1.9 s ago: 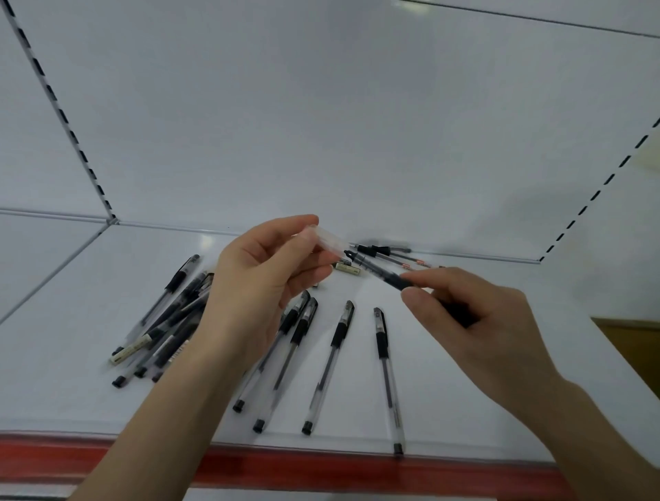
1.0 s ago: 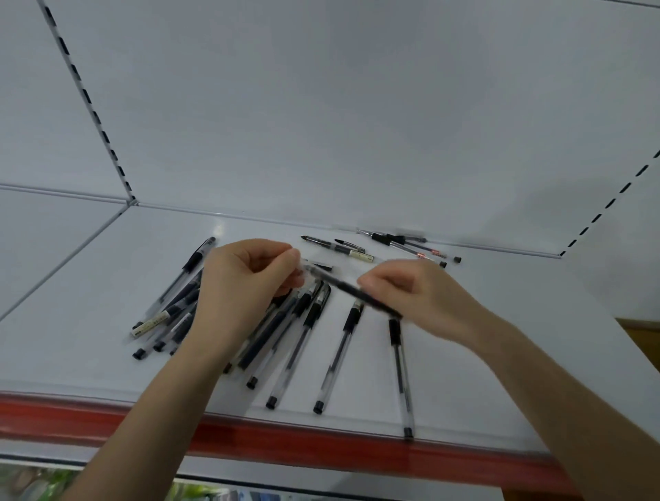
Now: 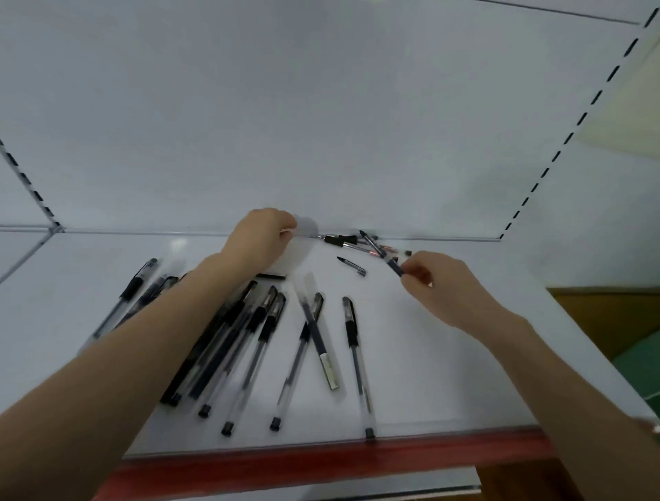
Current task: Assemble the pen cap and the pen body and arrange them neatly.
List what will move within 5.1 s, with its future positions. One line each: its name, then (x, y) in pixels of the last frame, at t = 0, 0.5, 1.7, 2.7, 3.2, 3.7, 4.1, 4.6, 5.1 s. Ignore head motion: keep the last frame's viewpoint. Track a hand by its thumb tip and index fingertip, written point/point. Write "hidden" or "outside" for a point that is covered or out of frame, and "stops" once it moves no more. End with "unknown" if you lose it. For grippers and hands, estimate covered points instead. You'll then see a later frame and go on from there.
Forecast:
black pen with cream label: (388, 258) (404, 258) (293, 255) (280, 357) stops
frosted pen cap: (292, 229) (308, 231) (259, 223) (296, 308) stops
clear pen cap with black clip: (352, 267) (352, 267) hidden (348, 263) (425, 244) (437, 252) (417, 243) (418, 234) (393, 150)
clear pen with black grip: (351, 245) (351, 245) (351, 245) (351, 245) (351, 245) (352, 256) (339, 257) (344, 242) (316, 224)
left hand: (282, 226)/(288, 226) (308, 235)/(310, 231) (257, 204)/(252, 206) (285, 262)/(283, 254) (346, 239)/(322, 257) (350, 247)/(335, 252) (328, 247)/(327, 256) (344, 233)/(338, 245) (317, 231)/(313, 240)
right hand: (405, 271)/(399, 274) (416, 275)/(413, 277) (322, 283)/(315, 291) (355, 263)/(360, 260) (423, 249)/(427, 250) (439, 253)/(436, 253) (422, 245)/(420, 238) (427, 238)/(423, 230) (411, 144)/(407, 130)

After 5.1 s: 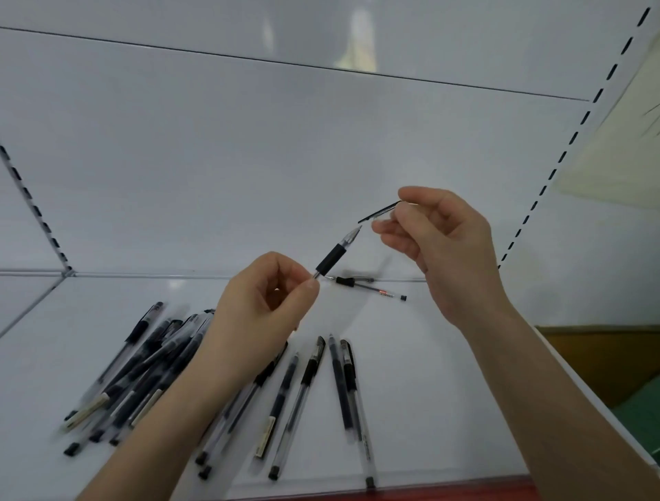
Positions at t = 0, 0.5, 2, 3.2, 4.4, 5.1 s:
clear pen cap with black clip: (381, 212) (353, 233) hidden hidden hidden hidden
clear pen with black grip and red label: (366, 287) (366, 287) (438, 315) (398, 291) (338, 355) (334, 400)
clear pen cap with black clip: (362, 279) (362, 279) (361, 279) (323, 227) (304, 305) (326, 344)
left hand: (315, 280)/(311, 288) (314, 286)/(312, 292) (344, 273)/(344, 277) (327, 233)/(331, 215) (301, 289)/(304, 285) (243, 301)/(248, 296)
right hand: (397, 204)/(394, 193) (366, 218)/(360, 208) (435, 316)/(430, 310) (390, 297)/(378, 281) (324, 340)/(318, 358) (353, 276)/(353, 275)

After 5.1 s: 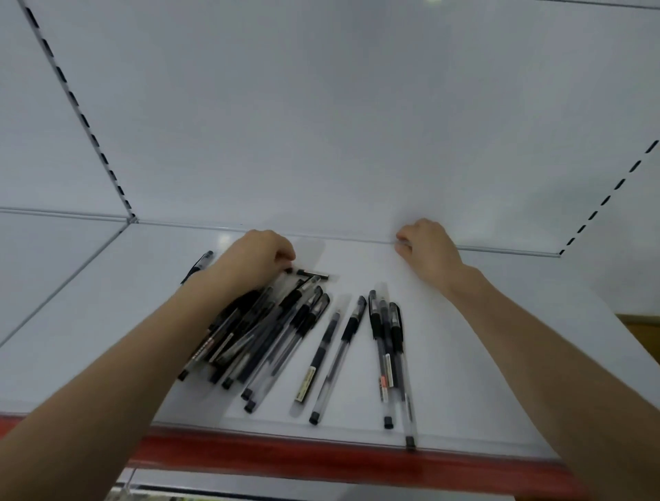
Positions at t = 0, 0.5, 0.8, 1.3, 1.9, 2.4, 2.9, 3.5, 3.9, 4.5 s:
black pen with cream label: (301, 273) (313, 228) (310, 201) (306, 203) (312, 206) (378, 242) (360, 262) (323, 347) hidden hidden
frosted pen cap: (400, 243) (412, 228) (394, 221) (365, 238) (369, 243) (427, 224) (387, 225) (340, 318) hidden hidden
capped clear pen with black grip: (402, 375) (402, 375) (402, 375) (402, 375) (402, 375) (402, 375) (402, 375) (402, 375) (400, 364) (407, 348)
capped clear pen with black grip: (338, 359) (338, 359) (338, 359) (338, 359) (338, 359) (338, 359) (338, 359) (338, 359) (338, 359) (319, 298)
bunch of black pens: hidden hidden hidden hidden hidden hidden hidden hidden (310, 322) (293, 314)
left hand: (288, 256)/(292, 252) (300, 233)/(306, 234) (311, 194)/(298, 167) (307, 198)/(286, 168) (321, 208)/(273, 152) (341, 261)/(343, 269) (351, 297)/(337, 309) (332, 353)/(299, 365) (355, 360)/(305, 329) (289, 301)/(293, 295)
right hand: (401, 240)/(400, 239) (413, 224)/(409, 229) (393, 223)/(386, 218) (367, 246)/(363, 246) (371, 248)/(365, 246) (436, 201)/(423, 209) (384, 197)/(378, 207) (382, 341)/(410, 353) (381, 345)/(402, 353) (379, 327)/(401, 348)

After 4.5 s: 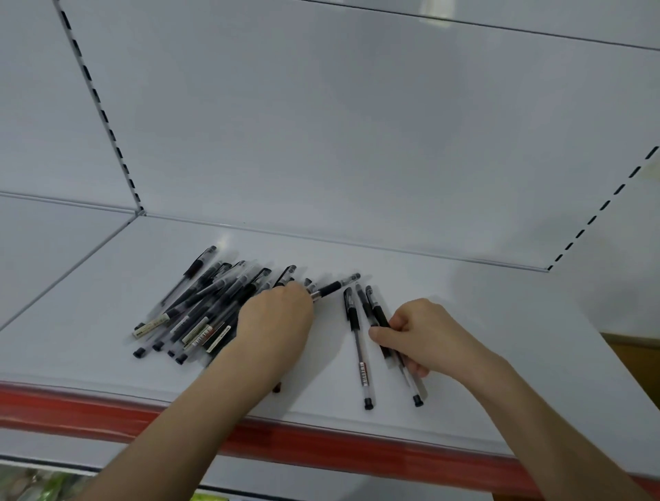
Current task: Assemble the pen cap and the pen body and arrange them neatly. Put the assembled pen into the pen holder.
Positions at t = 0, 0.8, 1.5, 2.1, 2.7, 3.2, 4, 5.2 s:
capped clear pen with black grip: (394, 346) outside outside outside outside outside outside outside
capped clear pen with black grip: (315, 295) hidden hidden hidden hidden hidden outside outside
bunch of black pens: (289, 310) outside hidden outside outside outside outside outside
left hand: (286, 297)/(290, 291) (50, 265)/(47, 278) unknown
right hand: (370, 326)/(390, 348) (55, 182)/(52, 175) outside outside outside outside outside outside

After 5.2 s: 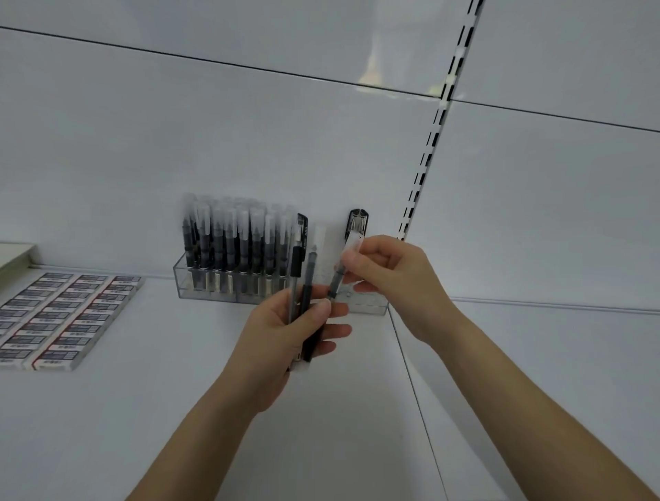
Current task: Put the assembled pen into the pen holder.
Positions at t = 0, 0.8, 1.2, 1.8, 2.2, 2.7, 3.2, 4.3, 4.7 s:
black pen with cream label: (333, 284) (304, 220) (295, 251) stops
frosted pen cap: (352, 246) (316, 184) (300, 217) stops
black pen with cream label: (307, 287) (238, 291) (241, 289) (317, 255) (317, 225) (309, 249) stops
frosted pen cap: (315, 241) (253, 254) (259, 250) (347, 218) (331, 190) (316, 219) stops
bunch of black pens: (299, 289) (231, 292) (226, 291) (256, 282) (231, 284) (248, 288) (320, 294) (371, 252) (369, 251)
left hand: (325, 302)/(334, 290) (234, 300)/(244, 309) (236, 300)/(245, 299) (262, 287)/(274, 288) (227, 289)/(245, 290) (251, 300)/(255, 283) (323, 309)/(326, 287) (318, 359)/(304, 327) (323, 362)/(312, 334)
right hand: (342, 253)/(343, 257) (312, 185)/(316, 191) (292, 223)/(299, 227) (350, 205)/(350, 209) (331, 183)/(331, 186) (317, 218)/(321, 220) (344, 240)/(341, 242) (377, 223)/(378, 219) (409, 280)/(414, 266)

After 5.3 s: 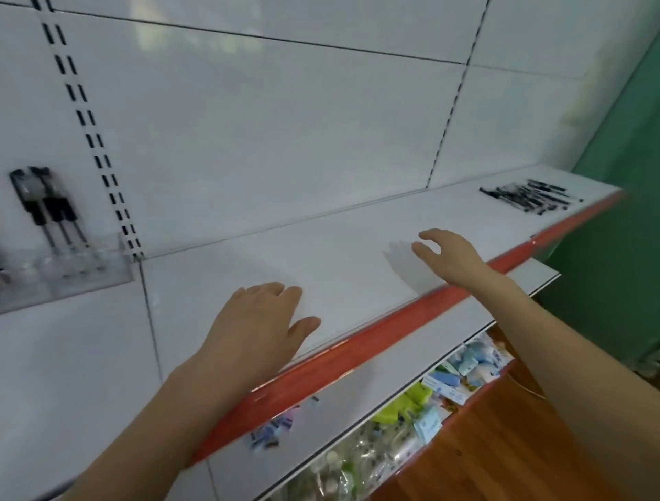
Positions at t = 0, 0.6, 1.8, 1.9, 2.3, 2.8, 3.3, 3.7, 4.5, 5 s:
black pen with cream label: hidden hidden (555, 180) (555, 180) (554, 185) (571, 156) (596, 142) (596, 151) (571, 248) (346, 298)
frosted pen cap: hidden hidden (542, 176) (542, 176) (540, 178) (563, 139) (586, 124) (580, 133) (537, 205) (307, 241)
large bunch of black pens: (505, 197) (505, 197) (508, 207) (509, 206) (500, 201) (524, 180) (564, 174) (579, 188) (642, 368) outside
left hand: (332, 310)/(305, 288) (556, 245)/(503, 239) (522, 194)/(517, 194) (519, 195)/(522, 190) (509, 195)/(513, 190) (537, 168)/(541, 171) (580, 156)/(580, 160) (602, 165)/(586, 171) outside/(648, 313) (477, 444)/(450, 434)
right hand: (413, 243)/(418, 232) (579, 207)/(575, 200) (553, 182)/(547, 179) (548, 185)/(543, 183) (549, 187)/(546, 189) (560, 163)/(559, 163) (578, 149)/(579, 145) (581, 149)/(577, 148) (551, 214)/(547, 207) (325, 252)/(315, 239)

